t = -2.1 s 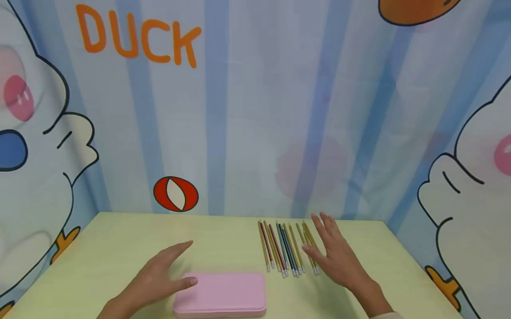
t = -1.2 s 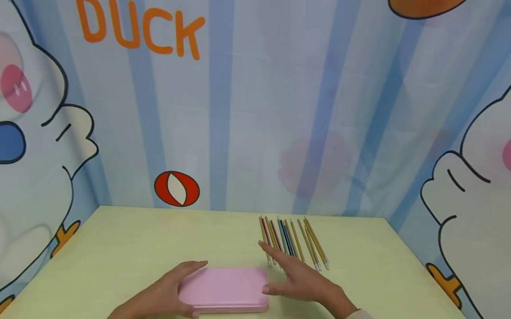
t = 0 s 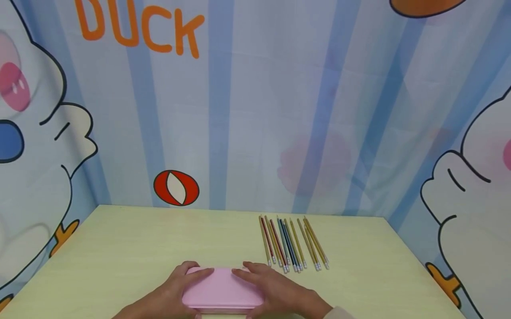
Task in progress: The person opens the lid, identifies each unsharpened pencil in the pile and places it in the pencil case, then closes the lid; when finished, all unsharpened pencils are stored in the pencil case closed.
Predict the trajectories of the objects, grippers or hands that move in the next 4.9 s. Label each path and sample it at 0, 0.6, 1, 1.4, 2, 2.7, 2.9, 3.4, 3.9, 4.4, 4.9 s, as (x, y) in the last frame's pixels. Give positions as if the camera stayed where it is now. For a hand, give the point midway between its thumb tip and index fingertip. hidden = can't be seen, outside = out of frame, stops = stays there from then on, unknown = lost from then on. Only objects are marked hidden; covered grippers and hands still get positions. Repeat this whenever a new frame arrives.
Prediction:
pink pencil case: (223, 290) (223, 290) (223, 290) (223, 290) (223, 290) (222, 288) (222, 288) (222, 287) (225, 281) (226, 274) (227, 272)
left hand: (214, 282) (215, 283) (215, 283) (215, 283) (215, 282) (210, 271) (207, 271) (199, 265) (199, 261) (202, 263) (209, 274)
right hand: (239, 283) (238, 286) (237, 287) (237, 287) (238, 286) (239, 274) (239, 268) (244, 249) (252, 228) (256, 220) (257, 218)

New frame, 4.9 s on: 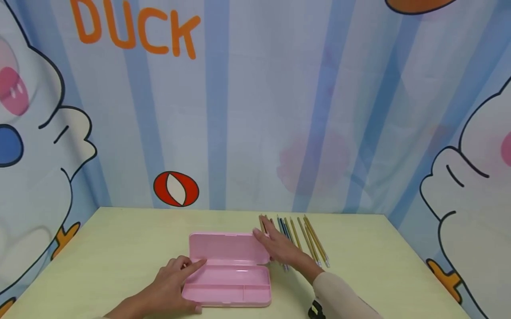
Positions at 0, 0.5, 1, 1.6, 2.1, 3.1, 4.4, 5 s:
right hand: (257, 218) (257, 216) (258, 218) (274, 216) (292, 220) (313, 228) (310, 232) (308, 232)

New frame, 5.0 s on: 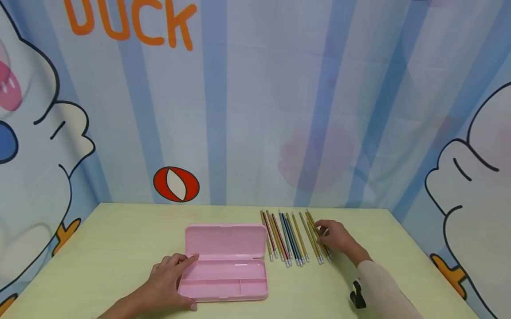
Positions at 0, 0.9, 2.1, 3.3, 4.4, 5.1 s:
yellow unsharpened pencil: (318, 236) (318, 236) (318, 236) (318, 226) (313, 229) (297, 233)
right hand: (310, 228) (309, 227) (311, 224) (315, 222) (302, 220) (285, 226)

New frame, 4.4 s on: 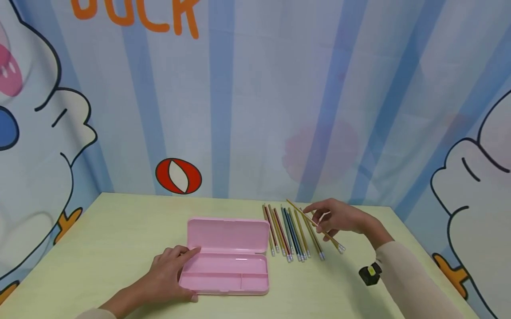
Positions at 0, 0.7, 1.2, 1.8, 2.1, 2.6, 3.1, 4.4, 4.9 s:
yellow unsharpened pencil: (315, 225) (300, 230) (274, 241) (245, 256) (238, 261) (231, 264) (227, 264) hidden hidden
right hand: (305, 216) (288, 222) (266, 234) (242, 250) (236, 254) (230, 255) (227, 254) (285, 229) (303, 219)

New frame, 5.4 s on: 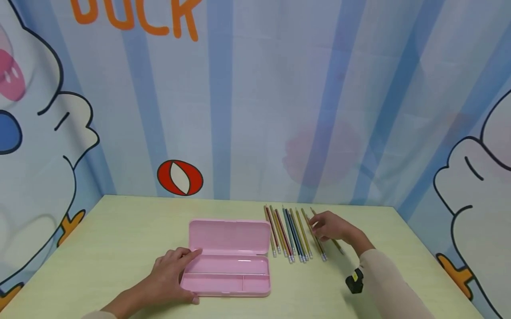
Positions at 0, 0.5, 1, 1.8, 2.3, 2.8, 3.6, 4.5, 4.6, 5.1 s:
yellow unsharpened pencil: (313, 234) (313, 234) (313, 233) (311, 228) (311, 228) (310, 227) (310, 228) (309, 217) stops
yellow sharpened pencil: (316, 237) (317, 237) (320, 236) (325, 235) stops
right hand: (306, 224) (308, 227) (307, 228) (307, 226) (308, 224) (306, 222) (306, 225) (301, 213) (302, 212) (298, 208)

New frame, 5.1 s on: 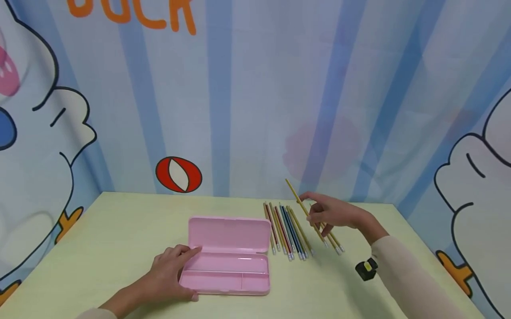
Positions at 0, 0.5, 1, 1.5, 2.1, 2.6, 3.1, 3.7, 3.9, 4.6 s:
yellow unsharpened pencil: (307, 213) (294, 218) (267, 237) (244, 251) (234, 262) (228, 269) (229, 262) stops
right hand: (297, 205) (283, 210) (259, 229) (240, 244) (230, 252) (228, 255) (236, 251) (272, 233) (283, 226) (293, 222)

